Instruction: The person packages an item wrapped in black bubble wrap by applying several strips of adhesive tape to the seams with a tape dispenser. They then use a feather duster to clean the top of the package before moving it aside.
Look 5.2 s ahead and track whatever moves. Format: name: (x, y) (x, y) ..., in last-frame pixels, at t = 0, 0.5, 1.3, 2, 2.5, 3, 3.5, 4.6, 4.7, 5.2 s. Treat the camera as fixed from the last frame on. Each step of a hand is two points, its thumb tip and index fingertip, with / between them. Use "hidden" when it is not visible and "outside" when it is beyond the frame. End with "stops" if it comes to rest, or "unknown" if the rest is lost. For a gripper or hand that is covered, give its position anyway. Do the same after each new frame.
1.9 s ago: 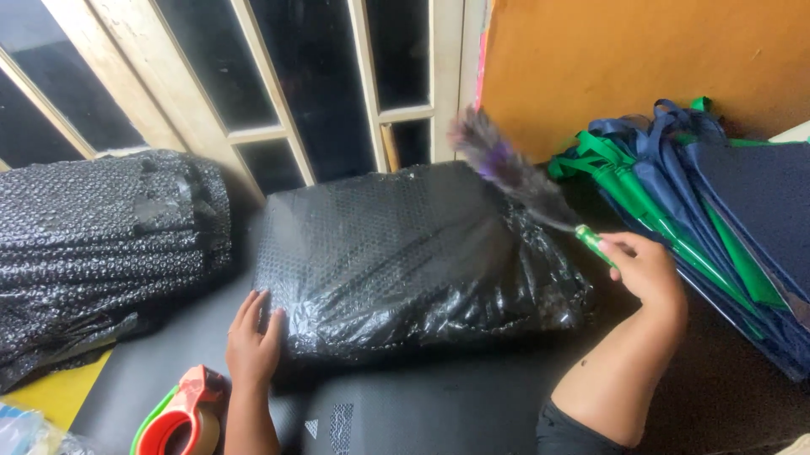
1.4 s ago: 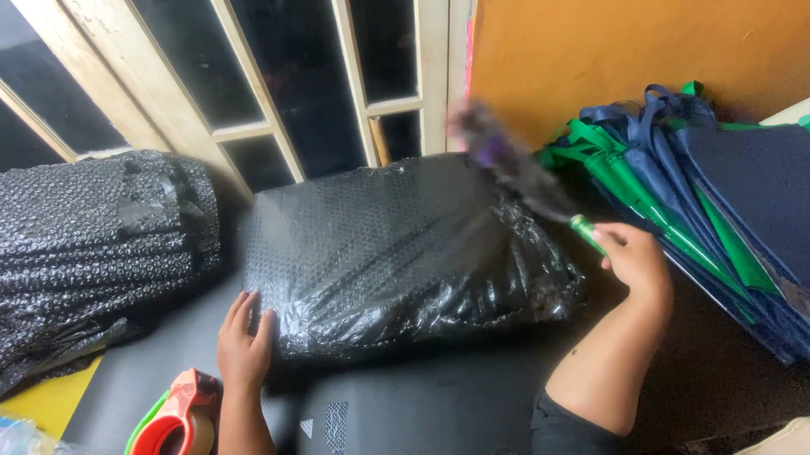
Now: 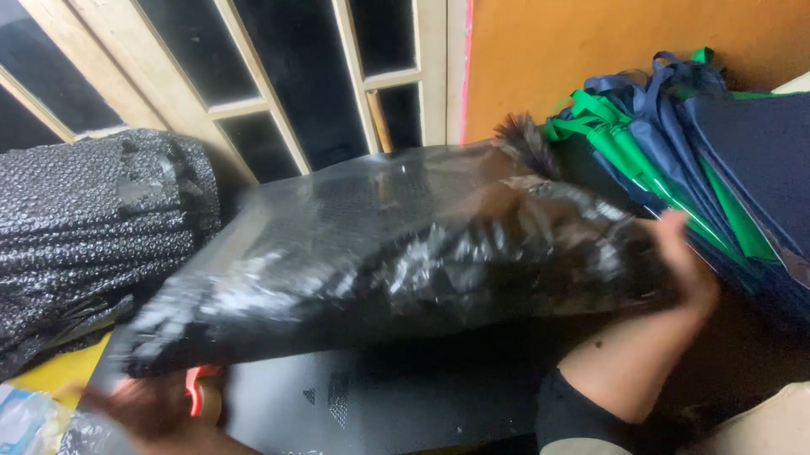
black bubble-wrapped package: (399, 253) (375, 174) (392, 251) (390, 242) (389, 244) (396, 244) (394, 244) (392, 244) stops
feather duster with green handle: (537, 154) (548, 172) (561, 193) (361, 278) (330, 265) (340, 252) (389, 257) (412, 273) (425, 230) (463, 231)
left hand: (81, 382)/(154, 311) (220, 249)/(189, 236) (243, 286)/(227, 290) (246, 293)/(251, 295) (250, 283)/(240, 267) (255, 295)/(248, 285) (247, 284)/(238, 270) stops
right hand: (667, 207)/(598, 222) (562, 205)/(578, 166) (592, 259)/(618, 244) (471, 262)/(453, 237) (462, 255)/(446, 236) (466, 252)/(451, 233) (525, 259)/(506, 239) (551, 260)/(527, 243) (547, 244)/(529, 230) (590, 255)/(571, 240)

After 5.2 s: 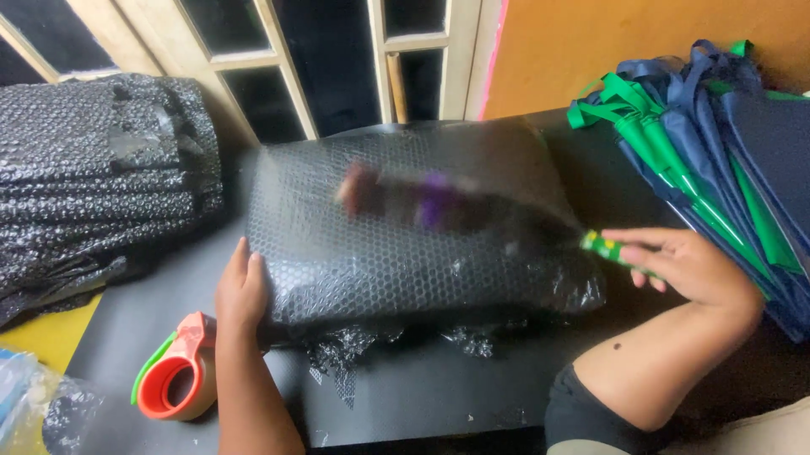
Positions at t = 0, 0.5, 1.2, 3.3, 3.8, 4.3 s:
feather duster with green handle: (487, 215) (467, 226) (527, 153) (611, 174) stops
navy blue tote bag: (775, 162) (775, 162) (775, 162) (775, 162) (775, 162) outside
left hand: (254, 256)/(244, 239) (254, 255)/(243, 240) (259, 251)/(241, 239) outside (389, 357)/(389, 319) (445, 284)/(442, 255)
right hand: (624, 251)/(604, 234) (614, 247)/(592, 228) (617, 214)/(610, 192) outside (576, 304)/(567, 283) (803, 269)/outside

